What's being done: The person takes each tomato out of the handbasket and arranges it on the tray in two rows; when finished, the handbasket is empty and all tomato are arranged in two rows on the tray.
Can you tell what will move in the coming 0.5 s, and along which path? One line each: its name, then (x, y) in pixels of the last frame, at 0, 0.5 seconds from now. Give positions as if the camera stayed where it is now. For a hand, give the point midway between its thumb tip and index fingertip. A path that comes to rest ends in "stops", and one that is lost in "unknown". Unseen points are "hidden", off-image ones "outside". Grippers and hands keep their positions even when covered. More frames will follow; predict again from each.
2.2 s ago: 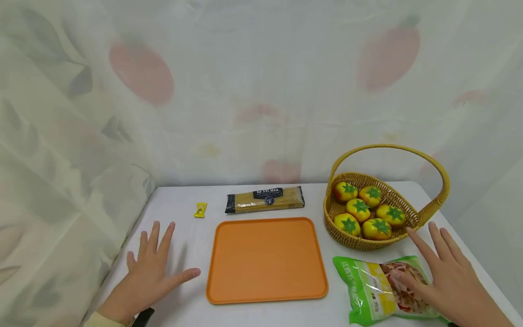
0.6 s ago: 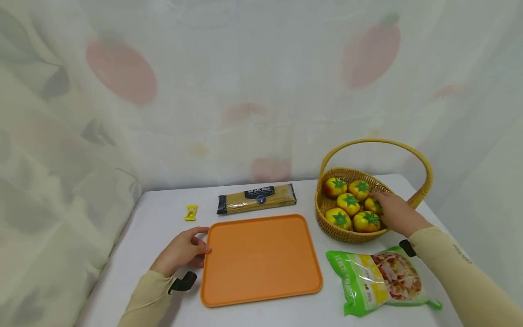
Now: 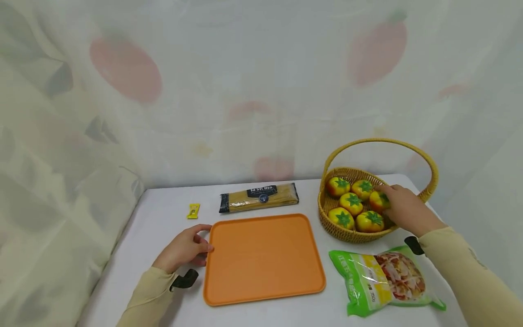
yellow-red tomato: (379, 200) (347, 199)
right hand: (373, 200) (337, 199)

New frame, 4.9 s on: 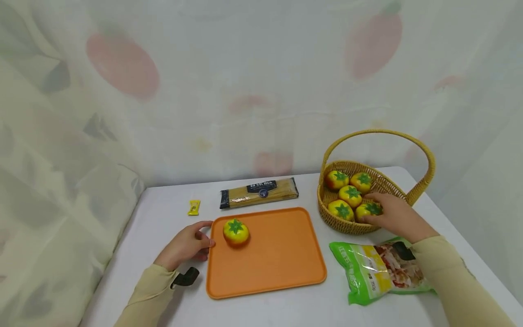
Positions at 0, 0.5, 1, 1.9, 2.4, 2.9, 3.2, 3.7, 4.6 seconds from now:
yellow-red tomato: (369, 213) (368, 211) (372, 205) (295, 212) (270, 226) (269, 229) stops
right hand: (358, 208) (357, 211) (361, 203) (283, 211) (258, 226) stops

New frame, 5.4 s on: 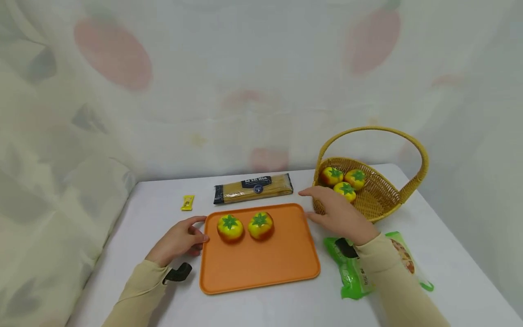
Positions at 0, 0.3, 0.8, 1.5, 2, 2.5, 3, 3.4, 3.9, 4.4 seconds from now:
yellow-red tomato: (335, 207) (335, 207) (335, 206) (333, 204) (334, 192) (299, 210) (292, 220) stops
right hand: (298, 205) (330, 201) (330, 205) (325, 205) (327, 193) (293, 209) (284, 220) stops

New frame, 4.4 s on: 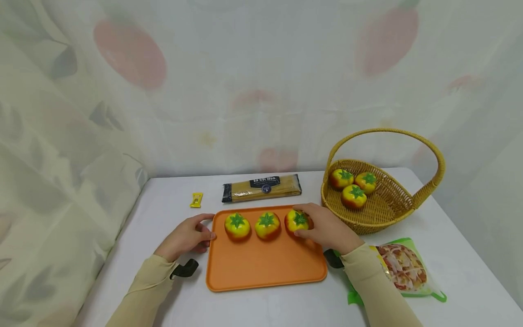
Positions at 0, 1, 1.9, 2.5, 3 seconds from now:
right hand: (290, 221) (290, 219) (321, 203) (348, 193) (345, 195)

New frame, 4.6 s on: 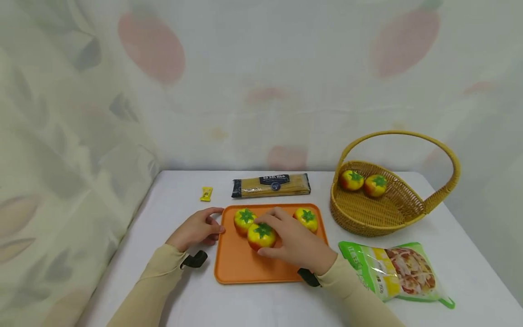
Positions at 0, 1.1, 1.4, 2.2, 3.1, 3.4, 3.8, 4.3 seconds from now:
yellow-red tomato: (261, 236) (244, 255) stops
right hand: (250, 238) (232, 258) (232, 259) (231, 259) (240, 251) (297, 221) (359, 187) (369, 181)

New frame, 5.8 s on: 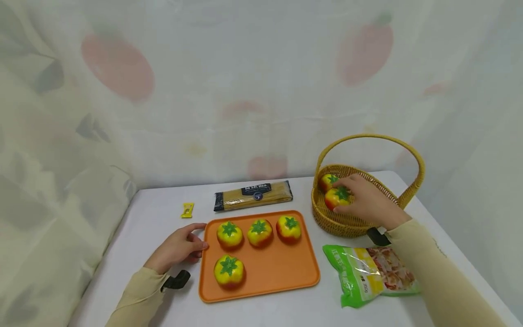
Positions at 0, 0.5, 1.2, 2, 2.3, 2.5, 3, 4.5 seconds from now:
yellow-red tomato: (338, 198) (299, 222) (269, 254) (266, 264) stops
right hand: (328, 199) (289, 224) (256, 258) (253, 269) (253, 270) (252, 271) (253, 267) (328, 183)

